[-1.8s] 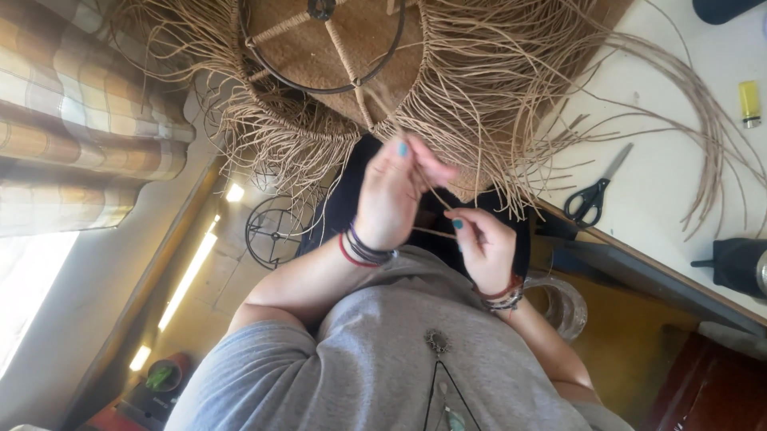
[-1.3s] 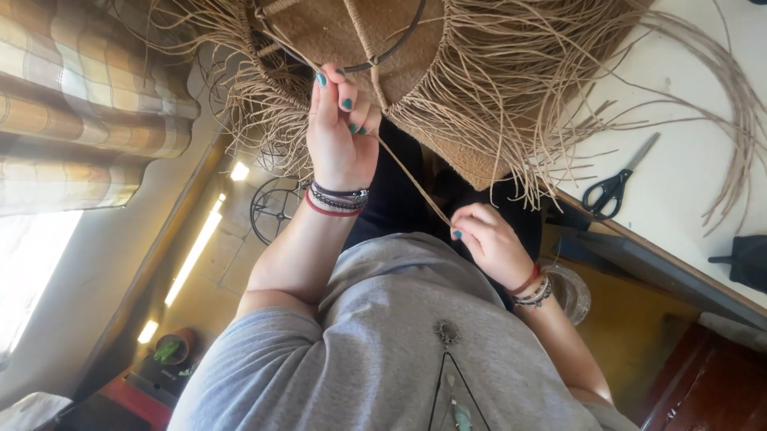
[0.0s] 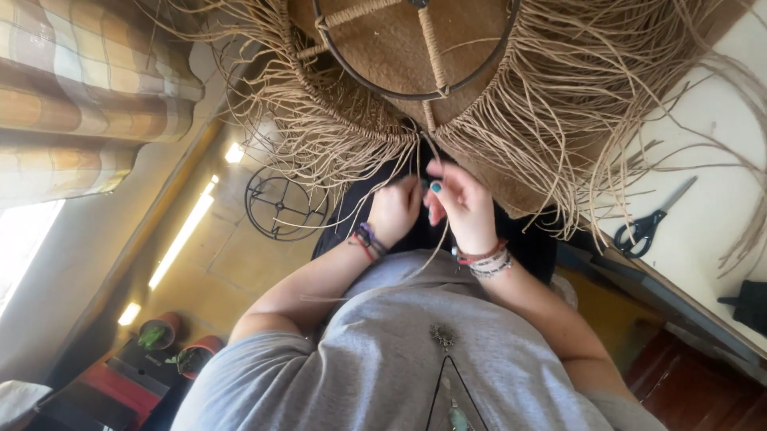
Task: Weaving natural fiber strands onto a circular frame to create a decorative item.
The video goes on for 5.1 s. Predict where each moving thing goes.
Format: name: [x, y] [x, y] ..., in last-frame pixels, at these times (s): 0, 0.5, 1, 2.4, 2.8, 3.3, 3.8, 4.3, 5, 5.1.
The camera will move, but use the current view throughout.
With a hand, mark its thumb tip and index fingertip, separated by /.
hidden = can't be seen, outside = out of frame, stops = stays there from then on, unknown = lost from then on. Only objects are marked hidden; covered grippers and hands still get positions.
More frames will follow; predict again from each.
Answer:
tan fiber strand: [431, 162] [439, 169] [442, 176] [452, 202] [419, 176] hidden hidden hidden hidden hidden
tan fiber strand: hidden hidden hidden hidden hidden hidden outside [559, 255] [542, 258] [539, 259]
left hand: [420, 187]/[417, 195] [436, 140]/[432, 143] [457, 219]/[449, 169] [457, 198]/[444, 213] [417, 201]/[411, 202] [614, 265]/[596, 264] [707, 301]/[718, 289] [364, 141]/[382, 155] [560, 222]/[587, 216] [553, 221]/[580, 227]
right hand: [437, 183]/[431, 166] [444, 174]/[453, 159] [452, 174]/[444, 182] [479, 224]/[464, 216] [652, 246]/[642, 235] [705, 128]/[714, 112] outside [718, 259]/[717, 264] [534, 275]/[520, 298] [536, 275]/[522, 296]

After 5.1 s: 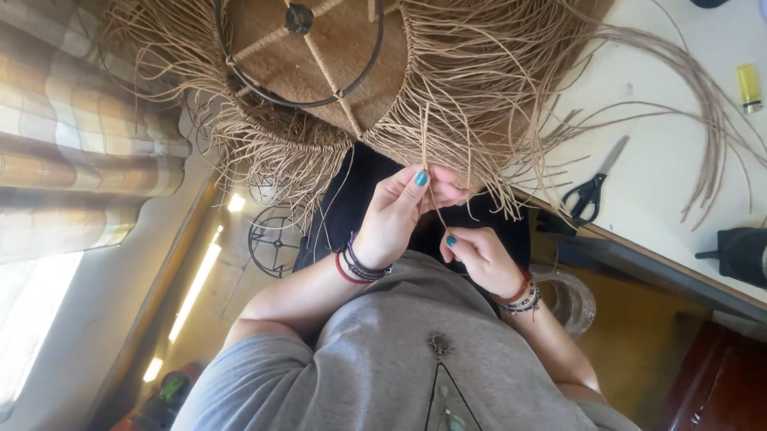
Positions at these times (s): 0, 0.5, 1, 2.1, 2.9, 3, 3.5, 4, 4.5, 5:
tan fiber strand: [437, 213] [394, 191] [379, 183] [368, 167] [366, 169] [363, 171] [358, 155] [370, 152] [355, 176] hidden
left hand: [425, 170]/[453, 172] [307, 113]/[312, 109] [271, 160]/[285, 159] [376, 200]/[369, 211] [342, 175]/[352, 157] [365, 203]/[354, 161] [310, 149]/[329, 176] [256, 92]/[269, 116] [298, 136]/[309, 169] [363, 196]/[346, 216]
right hand: [449, 234]/[443, 257] [452, 243]/[440, 239] [454, 223]/[444, 228] [372, 182]/[361, 179] [378, 172]/[371, 176] [372, 176]/[364, 182] [370, 167]/[360, 163] [390, 172]/[397, 179] [371, 202]/[361, 199] [426, 228]/[409, 211]

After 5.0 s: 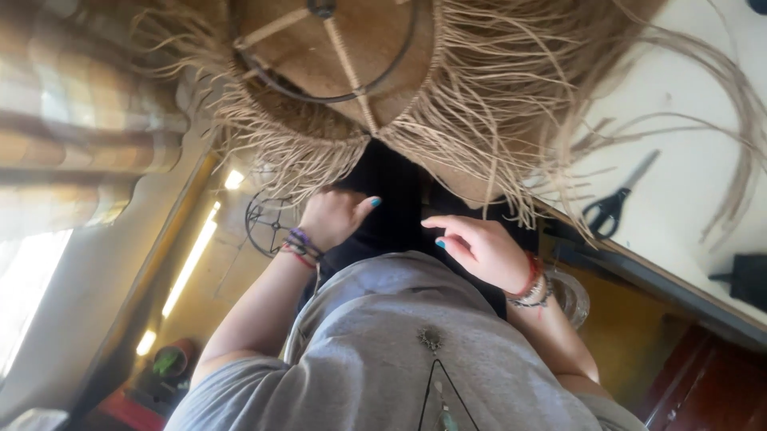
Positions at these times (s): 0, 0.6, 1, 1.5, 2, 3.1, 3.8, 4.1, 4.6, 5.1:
tan fiber strand: hidden hidden [647, 113] [580, 269] [446, 296] [438, 217] [405, 183] [424, 233] [374, 142] [354, 106]
left hand: [376, 198]/[357, 216] [543, 237]/[543, 244] [568, 232]/[557, 240] [531, 190]/[555, 207] [346, 146]/[363, 154] [398, 167]/[419, 164] [293, 105]/[295, 102] [342, 190]/[370, 177] [369, 134]/[353, 137] [348, 139]/[340, 134]
right hand: [443, 239]/[426, 220] [684, 156]/[684, 143] [648, 108]/[651, 111] [654, 265]/[633, 268] [589, 244]/[557, 265] [470, 243]/[465, 268] [473, 230]/[469, 239] [477, 223]/[458, 217] [351, 114]/[368, 108] [342, 93]/[347, 93]

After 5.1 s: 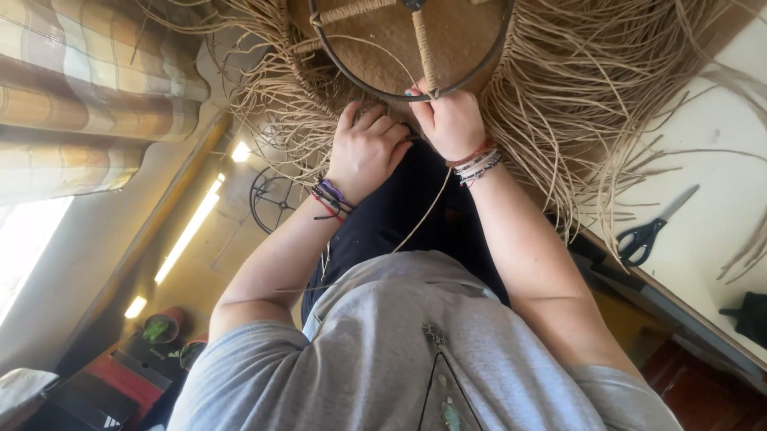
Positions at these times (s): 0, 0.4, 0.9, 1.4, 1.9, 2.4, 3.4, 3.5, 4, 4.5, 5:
tan fiber strand: [422, 108] [431, 143] [416, 140] [425, 149] [439, 168] [430, 168] [427, 151] [427, 151] [440, 232] hidden hidden
left hand: [410, 141]/[402, 135] [427, 196]/[430, 187] [427, 180]/[413, 156] [421, 169]/[414, 174] [429, 153]/[429, 153] [394, 168]/[414, 146] [335, 50]/[349, 87] [337, 54]/[350, 90] [436, 206]/[416, 216] [519, 250]/[516, 253] [604, 270]/[587, 269]
right hand: [413, 93]/[415, 93] [434, 136]/[430, 131] [416, 130]/[415, 124] [434, 156]/[438, 122] [441, 178]/[440, 178] [442, 177]/[433, 173] [442, 175]/[449, 186] [442, 176]/[449, 185] [466, 241]/[449, 227] [740, 227]/[739, 217] [656, 144]/[653, 135]

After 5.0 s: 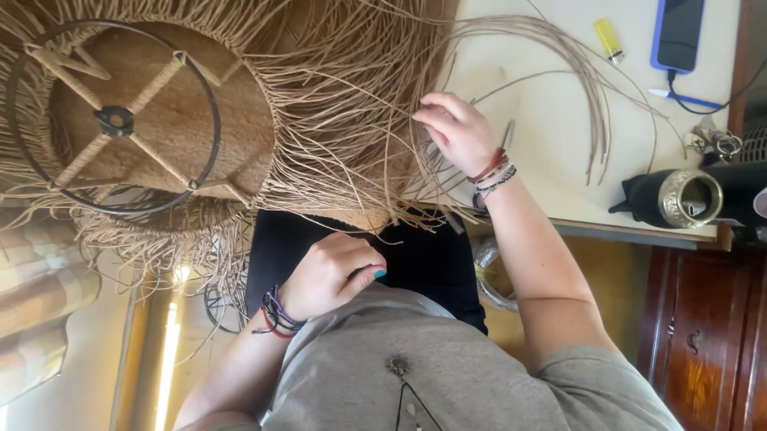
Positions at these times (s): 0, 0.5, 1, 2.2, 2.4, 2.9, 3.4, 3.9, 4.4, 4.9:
tan fiber strand: [413, 116] [477, 107] [371, 292] [260, 278] [266, 279] [285, 299] [246, 214] [253, 240] [237, 231] [259, 240]
left hand: [384, 266]/[383, 268] [383, 267]/[396, 274] [212, 204]/[219, 214] [128, 245]/[144, 249] [116, 252]/[138, 260] [258, 269]/[272, 233] [277, 236]/[257, 225] [290, 281]/[284, 293] [235, 224]/[230, 205] [195, 285]/[190, 266]
right hand: [428, 120]/[416, 116] [485, 107]/[475, 105] [476, 255]/[471, 258] [345, 298]/[341, 297] [347, 289]/[352, 295] [316, 258]/[296, 259] [235, 220]/[233, 218] [270, 261]/[259, 259] [257, 242]/[250, 241] [276, 241]/[265, 249]

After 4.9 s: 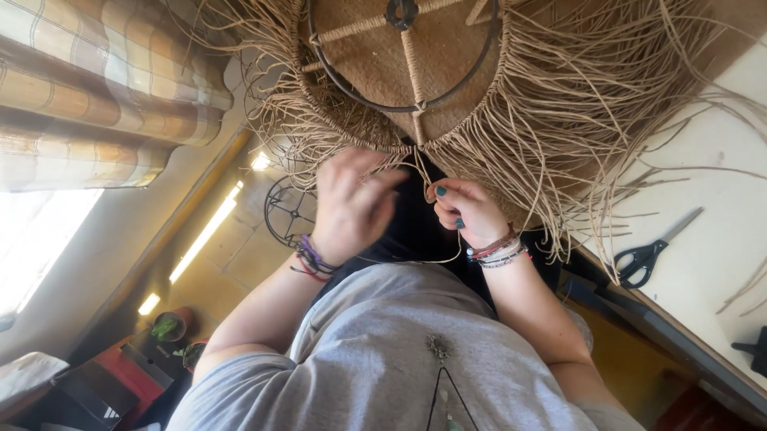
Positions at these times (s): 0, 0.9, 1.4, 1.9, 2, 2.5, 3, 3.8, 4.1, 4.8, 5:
tan fiber strand: [425, 182] [424, 175] [420, 160] [422, 170] [410, 178] hidden hidden hidden hidden hidden hidden
tan fiber strand: hidden hidden hidden hidden hidden hidden hidden [625, 257] [582, 303] [540, 281] [532, 267]
left hand: [391, 192]/[401, 175] [412, 205]/[431, 198] [341, 74]/[345, 104] [329, 76]/[333, 111] [352, 116]/[357, 153] [411, 212]/[399, 222] [545, 274]/[557, 267] [595, 171]/[622, 156] [544, 236]/[564, 243] [556, 246]/[592, 225] [549, 253]/[593, 245]
right hand: [439, 191]/[426, 192] [431, 187]/[424, 190] [439, 190]/[445, 200] [439, 201]/[433, 203] [418, 216]/[408, 209] [501, 264]/[492, 248] [664, 175]/[670, 162] [676, 277]/[679, 275] [734, 288]/[730, 280] [556, 278]/[550, 275] [525, 278]/[517, 282]

